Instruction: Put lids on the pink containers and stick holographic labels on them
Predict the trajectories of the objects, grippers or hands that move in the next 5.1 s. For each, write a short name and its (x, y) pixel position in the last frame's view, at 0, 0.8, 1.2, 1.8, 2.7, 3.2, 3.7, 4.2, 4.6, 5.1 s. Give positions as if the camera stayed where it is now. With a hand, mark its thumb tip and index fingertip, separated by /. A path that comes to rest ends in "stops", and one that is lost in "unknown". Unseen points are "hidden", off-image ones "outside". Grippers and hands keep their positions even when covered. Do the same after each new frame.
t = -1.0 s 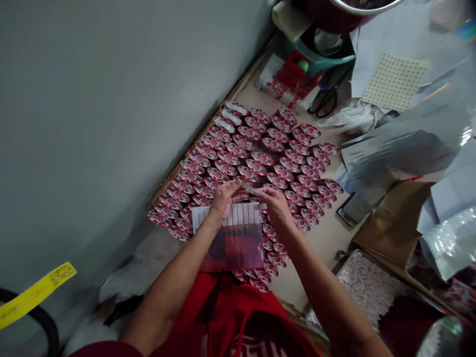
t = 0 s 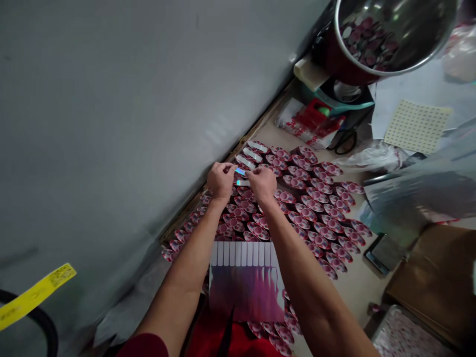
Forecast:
holographic label sheet: (245, 281) (245, 281) (245, 281) (245, 281) (245, 281) (250, 270) (258, 293) (271, 302) (280, 296) (294, 326)
left hand: (235, 166)/(233, 167) (234, 165)/(233, 166) (236, 182)/(238, 191) (227, 174)/(227, 175) (223, 228)/(214, 227) (225, 267)/(217, 253) (234, 291)/(224, 274) (256, 310)/(246, 281) (264, 304)/(256, 278) (286, 310)/(293, 305)
right hand: (248, 173)/(249, 178) (250, 173)/(264, 170) (243, 172)/(255, 178) (243, 181)/(250, 176) (278, 226)/(286, 234) (286, 266)/(289, 273) (303, 301)/(296, 282) (319, 329)/(311, 295) (328, 315)/(320, 300) (309, 314)/(304, 306)

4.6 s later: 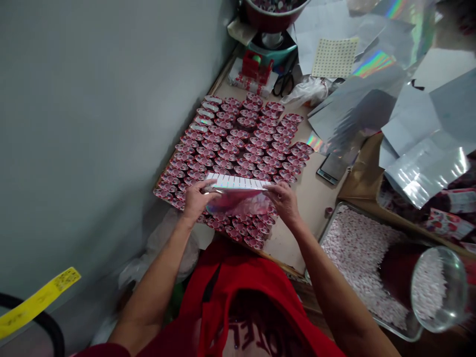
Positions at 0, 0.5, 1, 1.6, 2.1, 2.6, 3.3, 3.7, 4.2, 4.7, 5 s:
holographic label sheet: (238, 195) (248, 208) (251, 214) (242, 208) (242, 205) (247, 195) (252, 197) stops
holographic label strip: hidden hidden hidden hidden hidden hidden hidden (212, 186) (196, 160) (192, 138) (194, 137)
left hand: (221, 193)/(216, 183) (232, 189)/(238, 187) (239, 193)/(234, 193) (228, 193)/(223, 190) (217, 186)/(217, 188) (227, 178)/(226, 181) (225, 189)/(225, 189) (217, 182)/(215, 180) (187, 158)/(192, 163) (186, 133)/(188, 136) (188, 132)/(189, 135)
right hand: (265, 191)/(263, 188) (252, 193)/(251, 192) (264, 194)/(265, 194) (257, 190)/(258, 193) (262, 187)/(267, 190) (255, 171)/(257, 164) (228, 199)/(226, 198) (201, 182)/(208, 187) (196, 158)/(205, 165) (198, 138)/(202, 144) (199, 137)/(203, 142)

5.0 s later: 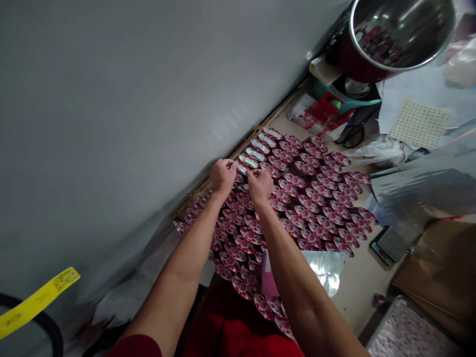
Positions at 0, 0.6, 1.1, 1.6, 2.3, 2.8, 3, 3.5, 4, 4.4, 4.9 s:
holographic label strip: hidden (245, 186) (245, 186) (232, 184) (234, 175) stops
holographic label strip: hidden hidden hidden hidden hidden hidden hidden hidden hidden (262, 237) (234, 190)
left hand: (237, 162)/(236, 164) (235, 163)/(230, 158) (223, 180)/(230, 188) (229, 182)/(228, 185) (226, 169)/(227, 169) (255, 204)/(251, 198) (277, 259)/(274, 248) (273, 251)/(273, 251) (265, 233)/(262, 231) (258, 233)/(254, 230) (227, 185)/(225, 186)
right hand: (248, 171)/(248, 176) (247, 170)/(251, 174) (251, 165)/(256, 175) (240, 177)/(250, 181) (240, 177)/(246, 176) (292, 205)/(289, 212) (315, 253)/(307, 247) (282, 271)/(277, 261) (297, 271)/(295, 272) (266, 239)/(269, 243) (239, 194)/(240, 202)

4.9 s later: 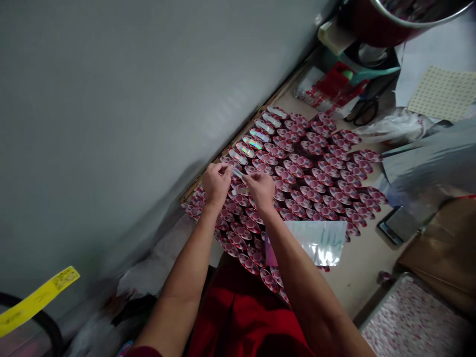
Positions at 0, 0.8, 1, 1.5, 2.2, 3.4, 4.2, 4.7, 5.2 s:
holographic label sheet: (306, 243) (306, 243) (306, 243) (306, 243) (306, 243) (302, 242) (302, 241) (300, 233) (300, 233)
holographic label strip: (238, 173) (231, 164) (230, 164) (229, 169) stops
holographic label strip: (237, 190) (233, 182) (233, 180) (237, 175) (226, 174) (229, 175) (229, 175) (229, 175) hidden
holographic label strip: hidden hidden hidden hidden hidden hidden hidden (273, 237) (233, 209)
left hand: (231, 167)/(230, 169) (226, 160)/(224, 162) (225, 161)/(221, 160) (219, 164)/(218, 168) (220, 172)/(219, 175) (286, 228)/(285, 219) (281, 216)/(281, 217) (253, 220)/(258, 224) (226, 204)/(226, 204)
right hand: (244, 176)/(245, 184) (241, 168)/(240, 172) (239, 167)/(242, 170) (238, 160)/(245, 170) (232, 174)/(240, 176) (324, 231)/(320, 224) (304, 256)/(302, 259) (279, 237)/(281, 238) (243, 209)/(244, 215)

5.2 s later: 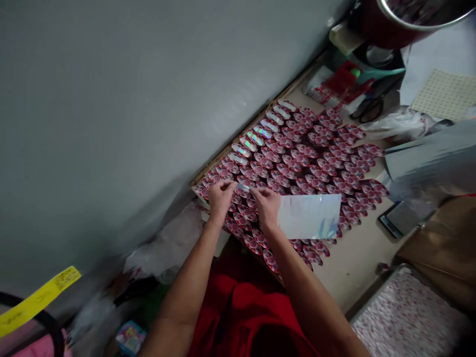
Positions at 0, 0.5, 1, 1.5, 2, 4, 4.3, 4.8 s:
holographic label strip: (243, 187) (232, 166) stops
holographic label strip: hidden hidden (230, 188) (231, 186) (221, 182) (225, 173) stops
left hand: (237, 184)/(236, 184) (226, 160)/(226, 162) (226, 160)/(224, 156) (214, 174)/(219, 181) (218, 180)/(217, 185) (217, 165)/(213, 161) (269, 189)/(265, 185) (298, 199)/(299, 200)
right hand: (252, 188)/(252, 195) (238, 168)/(238, 172) (236, 169)/(237, 174) (236, 169)/(243, 172) (226, 179)/(238, 180) (234, 177)/(235, 169) (278, 199)/(273, 194) (307, 209)/(303, 195)

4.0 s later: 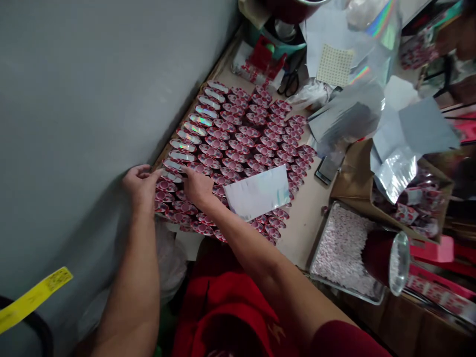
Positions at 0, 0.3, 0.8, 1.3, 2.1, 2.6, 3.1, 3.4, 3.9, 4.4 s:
holographic label sheet: (257, 192) (257, 192) (264, 201) (265, 198) (257, 195) stops
holographic label strip: hidden hidden hidden hidden (229, 211) (175, 198) (168, 183) (169, 184) (168, 184) (163, 188)
left hand: (158, 170)/(151, 168) (221, 181)/(217, 178) (252, 181)/(254, 181) (254, 180)/(254, 182) (222, 211)/(218, 212) (161, 197)/(163, 195) (154, 181)/(158, 180) (155, 181)/(157, 180) (155, 181)/(154, 180) (143, 216)/(158, 211)
right hand: (183, 178)/(182, 169) (232, 188)/(227, 184) (261, 187)/(255, 176) (272, 204)/(269, 208) (239, 215)/(240, 215) (182, 200)/(185, 200) (174, 187)/(175, 187) (173, 188)/(174, 189) (174, 190)/(177, 194) unknown

